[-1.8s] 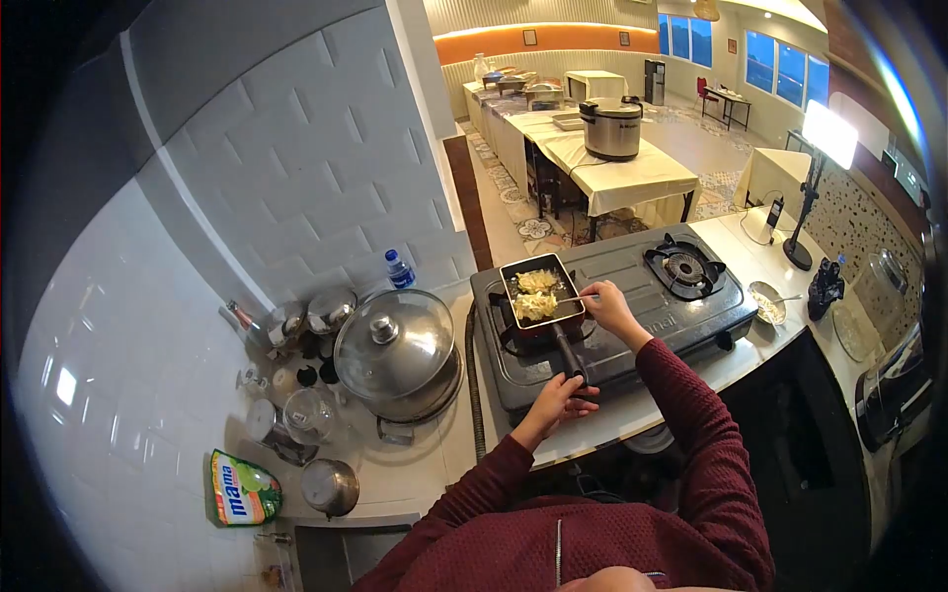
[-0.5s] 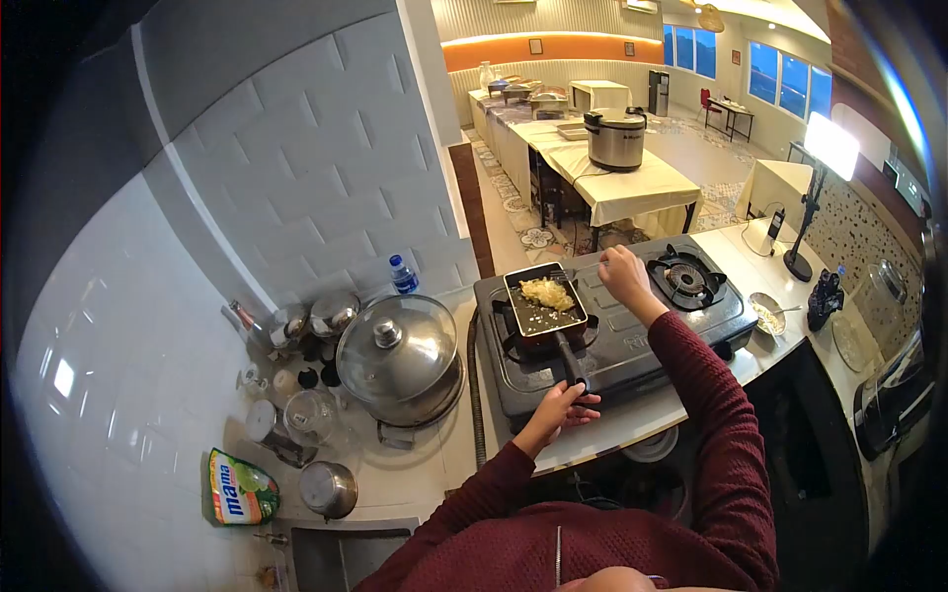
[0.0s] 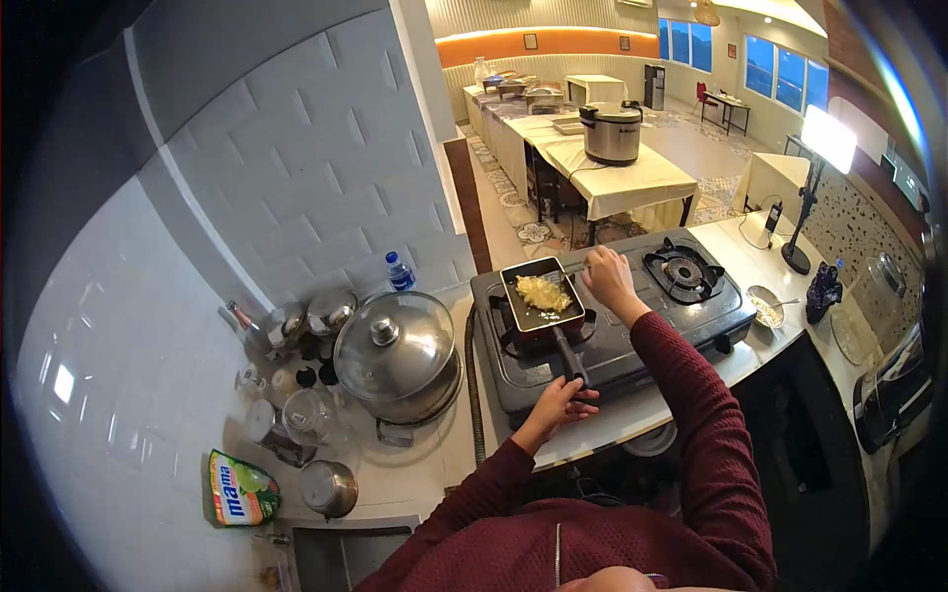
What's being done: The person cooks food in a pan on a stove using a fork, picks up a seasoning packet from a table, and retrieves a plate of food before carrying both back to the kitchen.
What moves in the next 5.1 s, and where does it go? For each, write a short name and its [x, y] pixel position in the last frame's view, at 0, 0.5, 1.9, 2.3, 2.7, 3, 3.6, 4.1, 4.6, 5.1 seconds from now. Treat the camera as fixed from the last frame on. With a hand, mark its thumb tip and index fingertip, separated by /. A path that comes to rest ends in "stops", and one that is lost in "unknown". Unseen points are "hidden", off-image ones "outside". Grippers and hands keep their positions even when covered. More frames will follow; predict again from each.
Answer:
metal fork: [575, 271] [567, 282] [569, 287] [566, 274] [553, 278] [580, 299] [571, 284] [557, 292] [555, 294] [571, 282]
right hand: [589, 269]/[591, 265] [585, 281]/[588, 277] [585, 290]/[585, 283] [582, 281]/[583, 274] [576, 281]/[574, 276] [606, 294]/[606, 295] [586, 288]/[585, 285] [572, 300]/[567, 290] [571, 303]/[565, 295] [590, 295]/[584, 284]

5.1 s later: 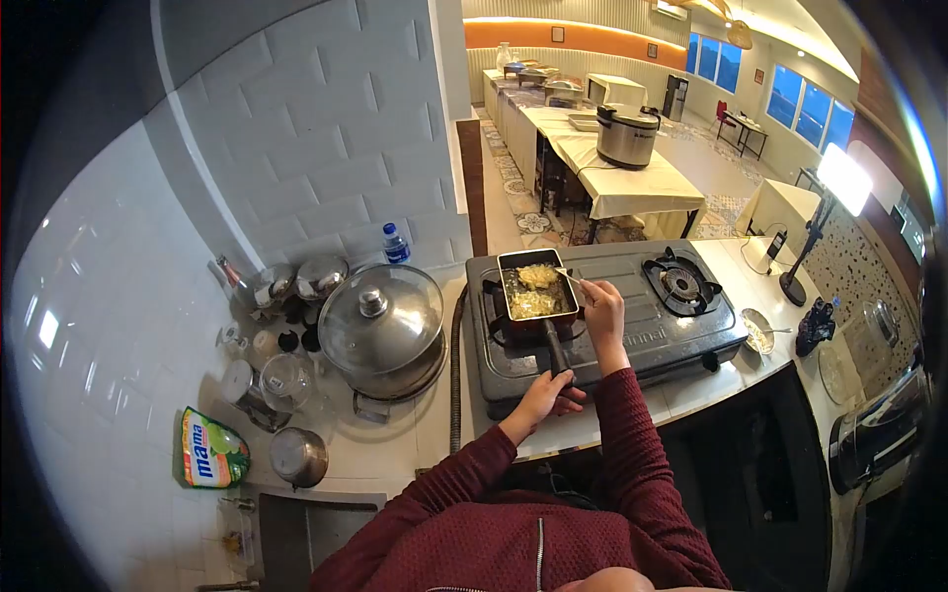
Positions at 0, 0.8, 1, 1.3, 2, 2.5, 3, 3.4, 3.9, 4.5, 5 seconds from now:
metal fork: [570, 277] [545, 284] [545, 284] [558, 284] [549, 307] [577, 304] [567, 305] [540, 311] [567, 305] [549, 311] [545, 310]
right hand: [589, 293]/[584, 281] [561, 295]/[557, 287] [566, 296]/[559, 289] [580, 296]/[576, 288] [573, 310]/[572, 306] [597, 302]/[595, 298] [584, 310]/[582, 305] [560, 320]/[560, 313] [589, 310]/[587, 304] [571, 320]/[570, 315] [568, 317]/[567, 312]

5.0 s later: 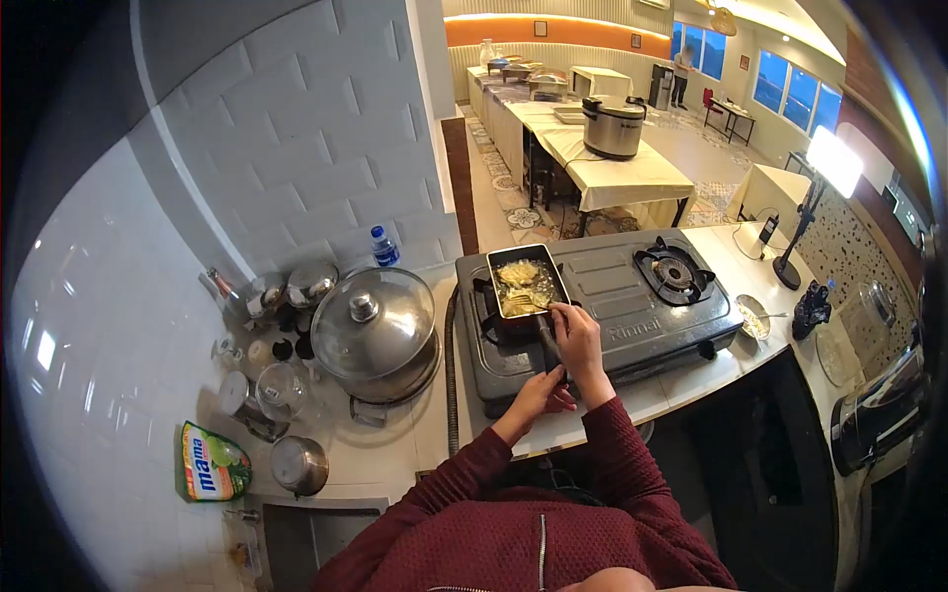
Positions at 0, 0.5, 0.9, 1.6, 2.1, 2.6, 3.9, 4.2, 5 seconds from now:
metal fork: [536, 306] [554, 302] [563, 303] [571, 313] [570, 313] [554, 311] stops
right hand: [559, 312]/[558, 307] [581, 310]/[579, 304] [592, 315]/[589, 309] [601, 318]/[593, 313] [601, 320]/[594, 315] [581, 321]/[576, 313] [582, 323]/[578, 315] stops

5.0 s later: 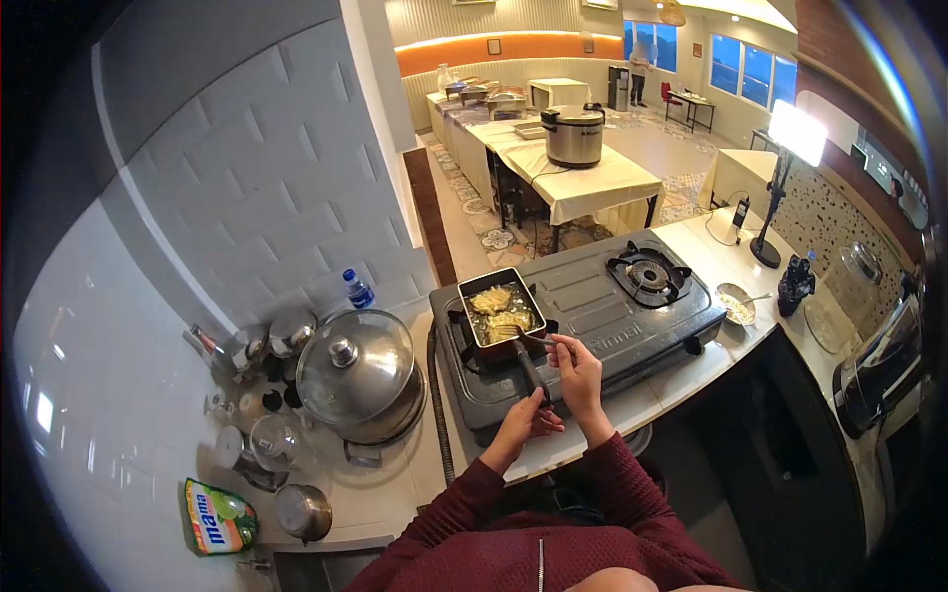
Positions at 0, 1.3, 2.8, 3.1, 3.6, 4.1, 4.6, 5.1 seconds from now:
metal fork: [533, 337] [733, 397] outside outside outside [779, 520] [826, 456] [823, 327]
left hand: [538, 390]/[550, 408] [639, 512]/[639, 518] outside outside outside outside [760, 537]/[759, 541] [756, 399]/[756, 404]
right hand: [561, 346]/[555, 338] [764, 416]/[757, 407] outside outside outside [790, 546]/[782, 534] [837, 465]/[838, 448] [832, 330]/[828, 326]

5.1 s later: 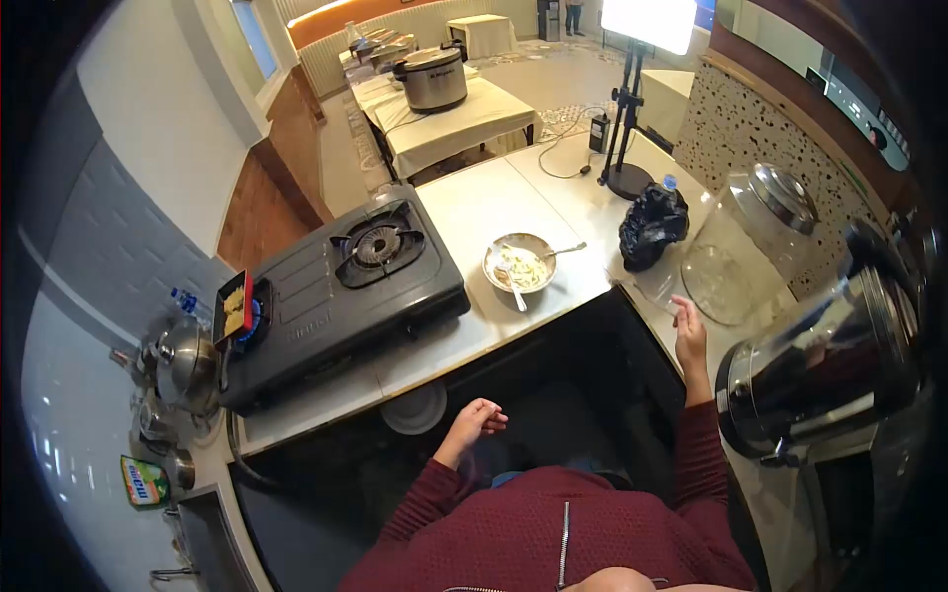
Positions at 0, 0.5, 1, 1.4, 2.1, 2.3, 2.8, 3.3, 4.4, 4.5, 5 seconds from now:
metal fork: [656, 302] [558, 224] [559, 243] [561, 217] hidden hidden hidden hidden hidden hidden hidden
left hand: [492, 406]/[498, 411] [443, 378]/[452, 381] [451, 358]/[461, 361] [472, 364]/[480, 371] [665, 514]/[662, 519] [689, 581]/[684, 584] outside unknown
right hand: [680, 309]/[675, 300] [585, 219]/[572, 211] [576, 229]/[566, 226] [606, 203]/[603, 198] [703, 588]/[709, 579] outside unknown

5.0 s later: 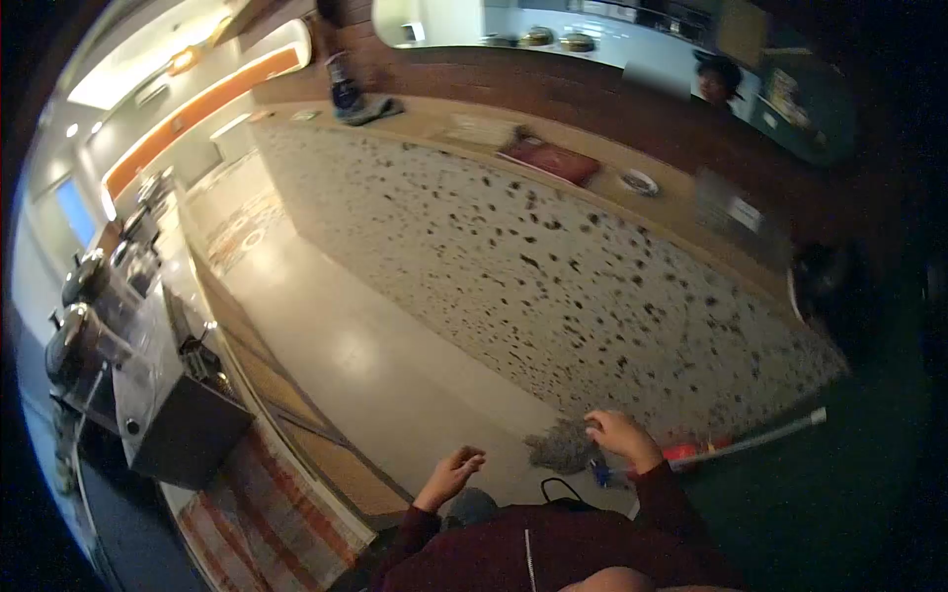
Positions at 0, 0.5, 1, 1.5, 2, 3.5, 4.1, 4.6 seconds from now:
left hand: [475, 460]/[480, 456] [343, 323]/[347, 328] [295, 258]/[298, 265] [238, 248]/[242, 252] [194, 159]/[193, 161] [233, 132]/[234, 133] [252, 109]/[253, 109] [269, 103]/[269, 104]
right hand: [588, 430]/[589, 416] [419, 280]/[419, 276] [333, 207]/[333, 207] [255, 201]/[254, 203] [247, 170]/[249, 171] [244, 127]/[245, 127] [269, 112]/[271, 112] [284, 96]/[285, 95]

